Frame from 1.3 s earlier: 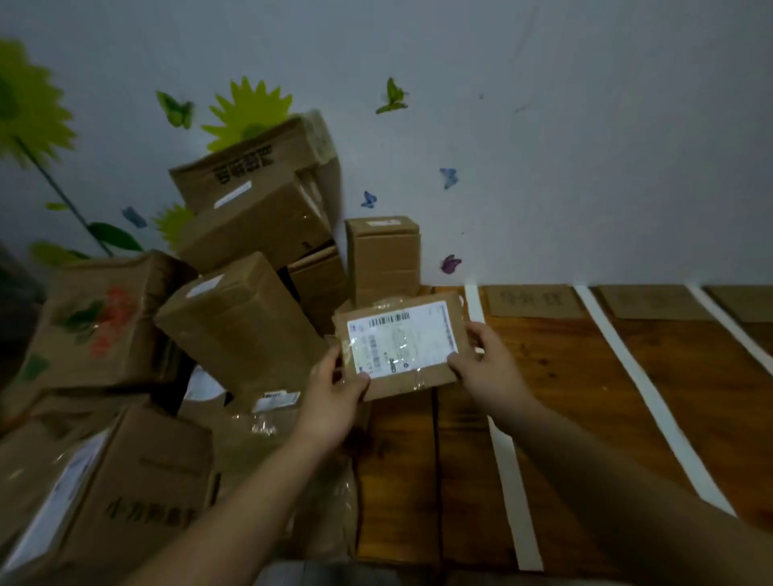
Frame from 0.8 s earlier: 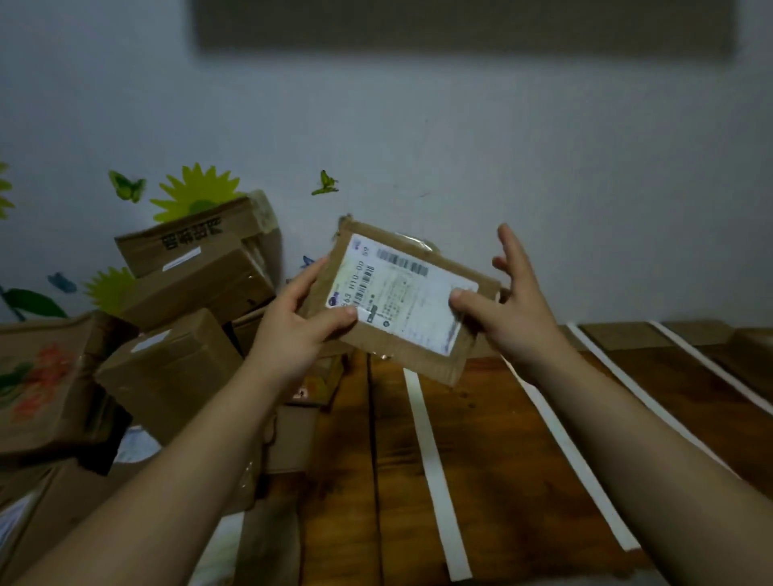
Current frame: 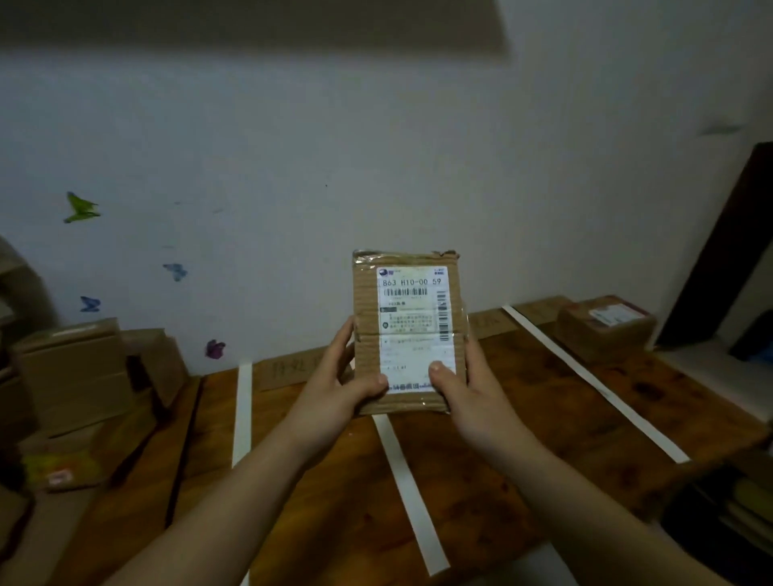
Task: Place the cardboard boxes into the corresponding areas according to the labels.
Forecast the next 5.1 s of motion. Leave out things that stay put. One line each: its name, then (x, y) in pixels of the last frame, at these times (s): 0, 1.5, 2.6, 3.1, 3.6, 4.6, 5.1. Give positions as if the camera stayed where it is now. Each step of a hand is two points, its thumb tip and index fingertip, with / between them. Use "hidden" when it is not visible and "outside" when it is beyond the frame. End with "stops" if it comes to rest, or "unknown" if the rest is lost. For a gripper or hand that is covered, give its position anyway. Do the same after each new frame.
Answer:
small cardboard box with large white label: (408, 331) (503, 352) hidden hidden hidden hidden hidden
left hand: (387, 377)/(360, 311) (510, 361)/(491, 349) outside outside outside outside outside
right hand: (428, 358)/(434, 315) (518, 356)/(513, 347) (42, 535)/(65, 475) outside outside outside outside

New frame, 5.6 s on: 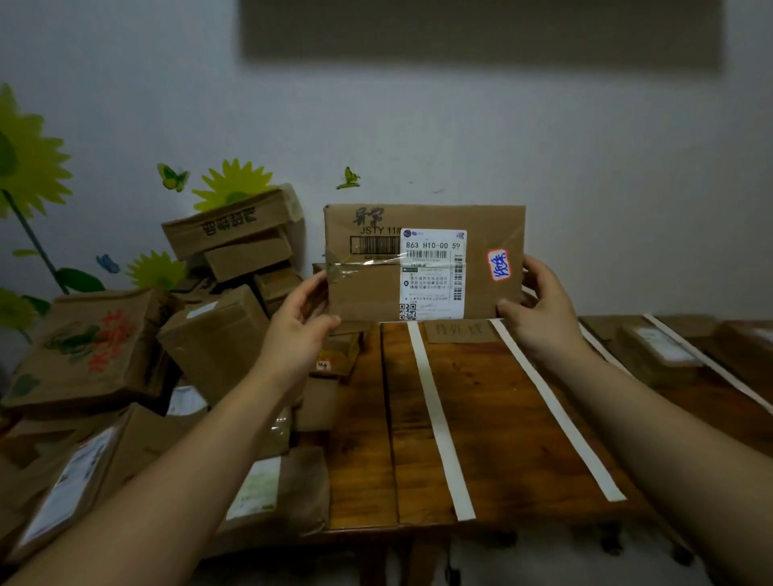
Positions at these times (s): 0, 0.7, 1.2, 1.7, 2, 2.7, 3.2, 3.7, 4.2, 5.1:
long JSTY cardboard box with red-edged sticker: (425, 262) outside outside outside outside outside hidden hidden hidden hidden
cardboard box with number 3 sticker: (97, 477) (97, 477) (97, 477) (97, 477) (97, 477) (97, 477) (97, 477) (97, 477) (97, 477) (89, 492)
left hand: (335, 318)/(326, 268) outside/(743, 310) outside outside outside outside (727, 385)/(672, 362) (538, 464)/(458, 458) (267, 481)/(209, 487) (51, 521)/(32, 517)
right hand: (494, 295)/(517, 252) outside outside outside outside outside outside/(736, 334) (588, 370)/(545, 336) (365, 404)/(337, 384) (81, 479)/(101, 463)

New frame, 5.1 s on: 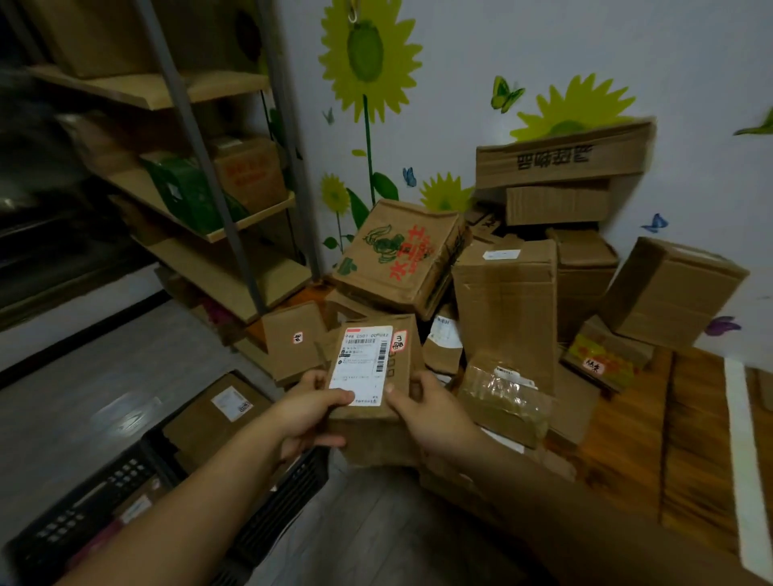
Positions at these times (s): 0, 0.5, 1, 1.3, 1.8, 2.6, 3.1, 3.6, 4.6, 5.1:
cardboard box with number 3 sticker: (372, 381) (495, 319) outside outside outside outside outside outside hidden hidden
left hand: (354, 397)/(340, 382) (476, 388)/(450, 310) outside outside outside outside outside outside (396, 278)/(378, 254) (367, 257)/(352, 244)
right hand: (386, 382)/(396, 372) (551, 379)/(570, 295) outside unknown

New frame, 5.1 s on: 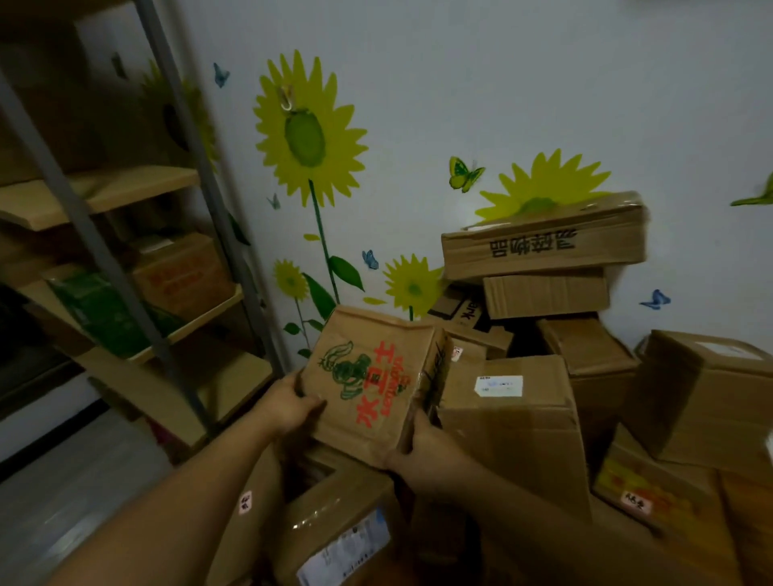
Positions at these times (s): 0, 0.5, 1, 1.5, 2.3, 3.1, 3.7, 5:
square box with red and green print marked 9817: (372, 383) (342, 342) (374, 356) outside hidden hidden outside outside
left hand: (324, 397)/(305, 376) (252, 331)/(282, 341) (219, 310)/(281, 324) outside/(608, 536) unknown
right hand: (371, 443)/(402, 390) (367, 378)/(395, 368) (506, 358)/(473, 340) unknown

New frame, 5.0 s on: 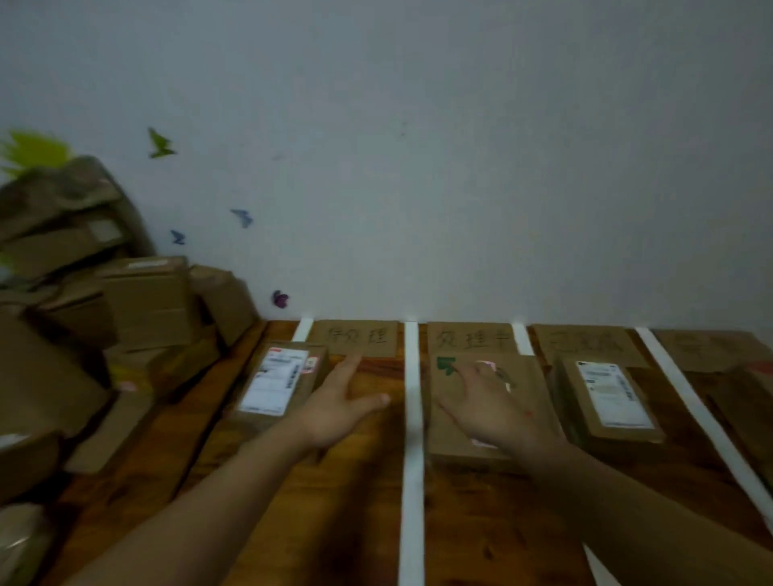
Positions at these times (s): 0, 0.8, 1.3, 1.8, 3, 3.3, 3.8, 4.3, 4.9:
cardboard box with handwriting and yellow-cornered label: (150, 301) (150, 301) (150, 301) (108, 299) outside outside hidden hidden outside
left hand: (386, 391)/(361, 343) outside (65, 282)/(67, 266) (26, 274)/(55, 280) outside outside unknown
right hand: (433, 391)/(449, 359) outside/(59, 318) (120, 272)/(173, 253) (78, 296)/(113, 274) outside unknown

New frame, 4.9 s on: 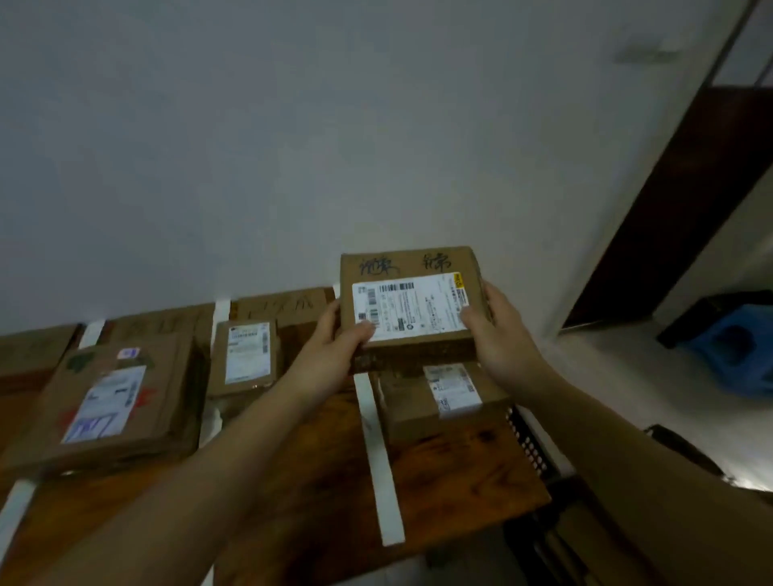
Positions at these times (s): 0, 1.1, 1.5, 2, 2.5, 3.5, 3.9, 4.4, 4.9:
cardboard box with handwriting and yellow-cornered label: (413, 304) (441, 464) stops
left hand: (367, 319)/(355, 291) (425, 478)/(384, 436) (53, 584)/outside unknown
right hand: (462, 301)/(457, 275) (481, 470)/(482, 412) (180, 502)/(188, 433) outside outside outside unknown

